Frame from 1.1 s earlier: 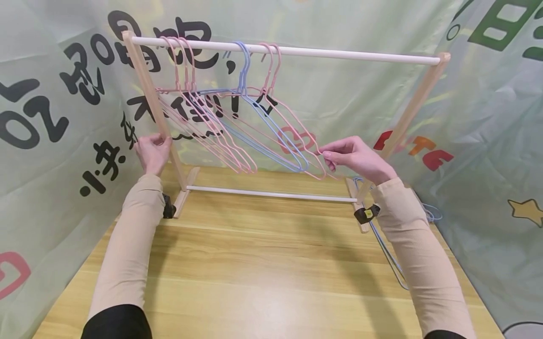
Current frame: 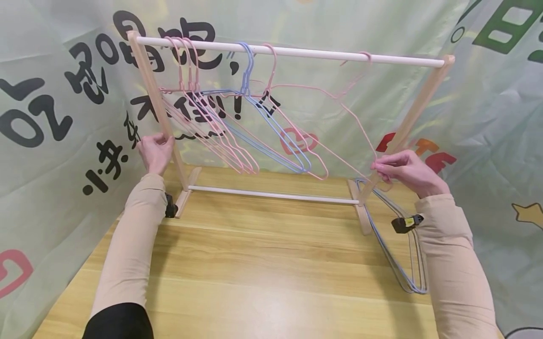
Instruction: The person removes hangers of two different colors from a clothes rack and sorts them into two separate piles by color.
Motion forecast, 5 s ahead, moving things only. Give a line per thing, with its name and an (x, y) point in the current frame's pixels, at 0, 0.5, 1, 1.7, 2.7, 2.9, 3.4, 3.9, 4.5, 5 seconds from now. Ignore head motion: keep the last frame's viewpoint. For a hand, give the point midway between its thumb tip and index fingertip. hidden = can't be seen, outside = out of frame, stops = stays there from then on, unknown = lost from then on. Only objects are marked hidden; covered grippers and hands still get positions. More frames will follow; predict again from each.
pink wire hanger: (331, 129) (350, 124) (360, 115) (368, 109) (370, 113) (367, 117) (346, 158) (290, 226) (255, 248) (237, 246)
right hand: (379, 169) (396, 172) (400, 173) (403, 174) (409, 174) (406, 178) (386, 204) (347, 249) (311, 263) (297, 236)

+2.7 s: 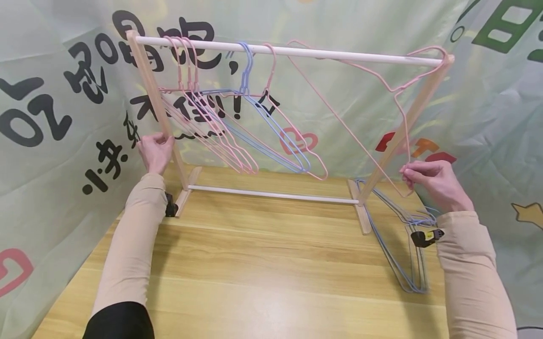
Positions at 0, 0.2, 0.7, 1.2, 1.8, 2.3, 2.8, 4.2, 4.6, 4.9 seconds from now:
pink wire hanger: (369, 113) (366, 117) (346, 157) (290, 226) (255, 247) (237, 245) stops
pink wire hanger: (271, 131) (271, 131) (271, 131) (271, 131) (271, 131) (271, 131) (271, 131) (315, 127) (338, 127) (356, 123)
right hand: (408, 173) (405, 177) (386, 204) (347, 249) (310, 262) (297, 235) (316, 153) (356, 158) (379, 161) (391, 164)

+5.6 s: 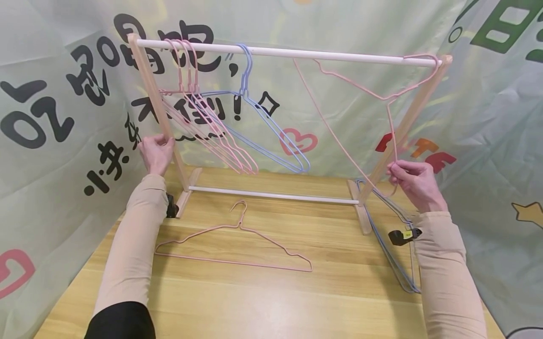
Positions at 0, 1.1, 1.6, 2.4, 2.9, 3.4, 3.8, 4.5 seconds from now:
pink wire hanger: (365, 120) (263, 237) (236, 245) stops
blue wire hanger: (255, 127) (255, 127) (255, 127) (253, 127) (262, 128) (268, 119) (274, 118) (287, 120)
right hand: (396, 167) (315, 243) (288, 248) (290, 150) (307, 151) (314, 154) (321, 155) (331, 162)

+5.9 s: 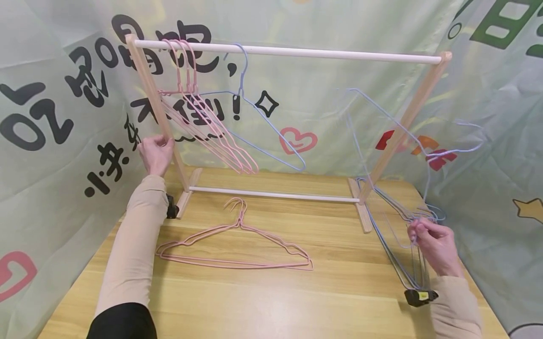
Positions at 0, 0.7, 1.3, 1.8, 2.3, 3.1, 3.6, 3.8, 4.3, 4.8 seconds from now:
blue wire hanger: (399, 172) (446, 184) (424, 205) (409, 225) (403, 233) stops
blue wire hanger: (248, 125) (248, 125) (248, 125) (248, 125) (248, 125) (246, 125) (242, 126) (242, 124) (241, 119) (241, 116)
right hand: (421, 228) (450, 249) (447, 257) (437, 266) (420, 246) (290, 149) (279, 153) stops

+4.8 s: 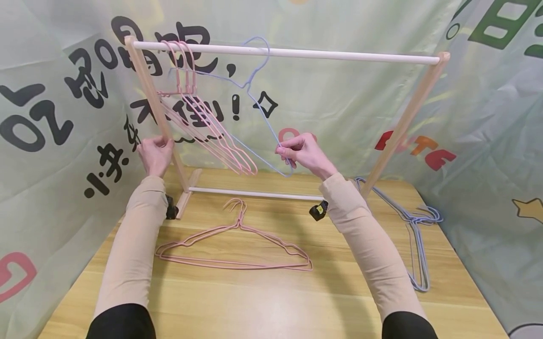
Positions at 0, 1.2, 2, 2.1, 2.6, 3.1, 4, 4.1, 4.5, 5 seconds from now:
blue wire hanger: (240, 117) (279, 151) (363, 175) (375, 177) (427, 182) (446, 188) (405, 225) (404, 227) (402, 233) (402, 234)
right hand: (281, 153) (316, 187) (394, 227) (402, 231) (436, 244) (446, 249) (430, 263) (430, 264) (429, 269) (419, 243)

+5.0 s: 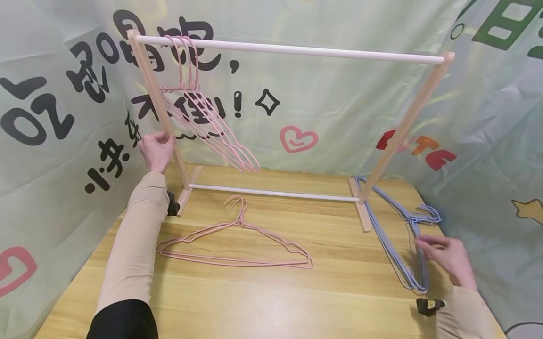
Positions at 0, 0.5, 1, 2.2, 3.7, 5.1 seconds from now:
pink wire hanger: (211, 125) (211, 125) (210, 125) (207, 122) (226, 136) (254, 218)
right hand: (419, 242) (296, 173) (243, 144) (238, 148) (266, 168) (305, 235)

